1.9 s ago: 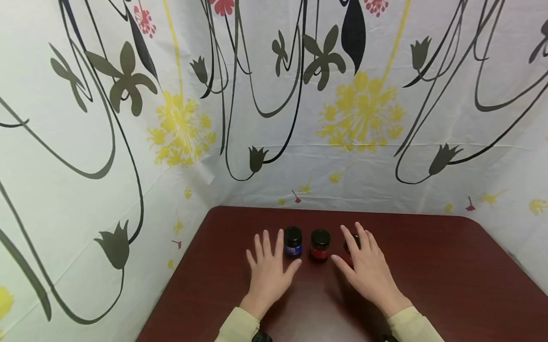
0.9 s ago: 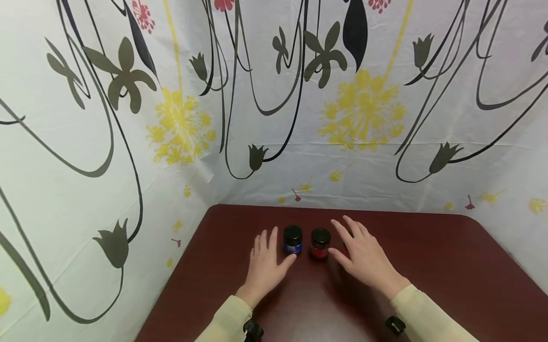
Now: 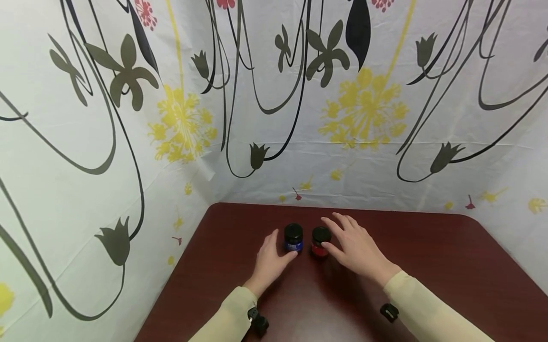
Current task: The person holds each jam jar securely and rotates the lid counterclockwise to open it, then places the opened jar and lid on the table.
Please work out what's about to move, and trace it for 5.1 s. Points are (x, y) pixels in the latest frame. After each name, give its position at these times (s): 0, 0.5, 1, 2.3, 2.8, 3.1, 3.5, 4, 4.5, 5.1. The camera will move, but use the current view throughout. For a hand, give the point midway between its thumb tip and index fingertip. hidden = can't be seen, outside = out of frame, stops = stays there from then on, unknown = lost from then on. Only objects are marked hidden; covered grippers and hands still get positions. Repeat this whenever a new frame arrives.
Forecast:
black jar lid: (293, 230) (293, 230) (294, 230) (293, 230) (290, 230) (290, 228) (293, 229) (302, 229) (308, 231) (310, 235)
left hand: (291, 240) (295, 242) (298, 242) (300, 240) (297, 239) (296, 236) (297, 236) (305, 238) (311, 239) (313, 242)
right hand: (327, 232) (322, 230) (318, 227) (310, 223) (311, 221) (312, 221) (311, 220) (315, 221) (321, 223) (319, 228)

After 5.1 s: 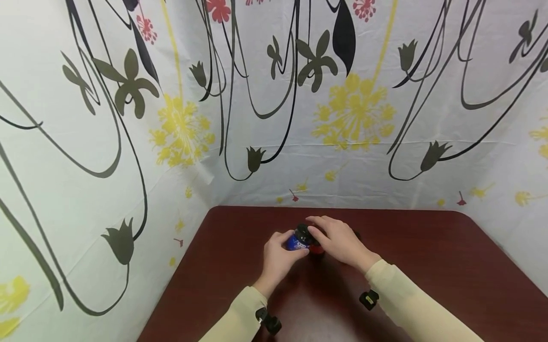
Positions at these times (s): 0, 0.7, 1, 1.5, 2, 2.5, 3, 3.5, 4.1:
blue-labeled jam jar: (298, 241) (301, 243) (301, 243) (301, 245) (303, 247) (305, 249) (305, 251) stops
black jar lid: (304, 232) (308, 233) (308, 233) (310, 234) (315, 236) (316, 238) stops
left hand: (307, 239) (311, 241) (311, 241) (309, 242) (315, 248) (316, 249) (317, 251) (316, 251) (312, 252)
right hand: (312, 225) (313, 229) (313, 229) (312, 229) (313, 233) (313, 235) (312, 237) stops

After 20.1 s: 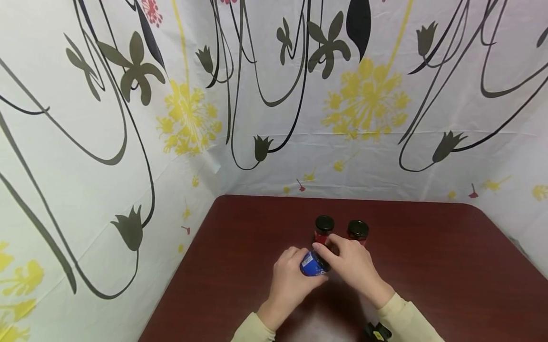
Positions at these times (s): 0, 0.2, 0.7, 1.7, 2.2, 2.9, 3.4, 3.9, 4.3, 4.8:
blue-labeled jam jar: (313, 265) (312, 265) (312, 266) (314, 269) (313, 271) (313, 273) (314, 274) (309, 272) (306, 269) (300, 266)
black jar lid: (325, 256) (325, 256) (326, 257) (328, 258) (326, 258) (325, 258) (327, 258) (330, 257) (332, 258) (335, 261)
left hand: (325, 266) (325, 267) (327, 268) (328, 269) (328, 272) (327, 275) (326, 275) (319, 273) (315, 270) (308, 267)
right hand: (326, 249) (325, 251) (326, 253) (327, 255) (324, 256) (323, 258) (324, 256) (326, 256) (328, 258) (332, 263)

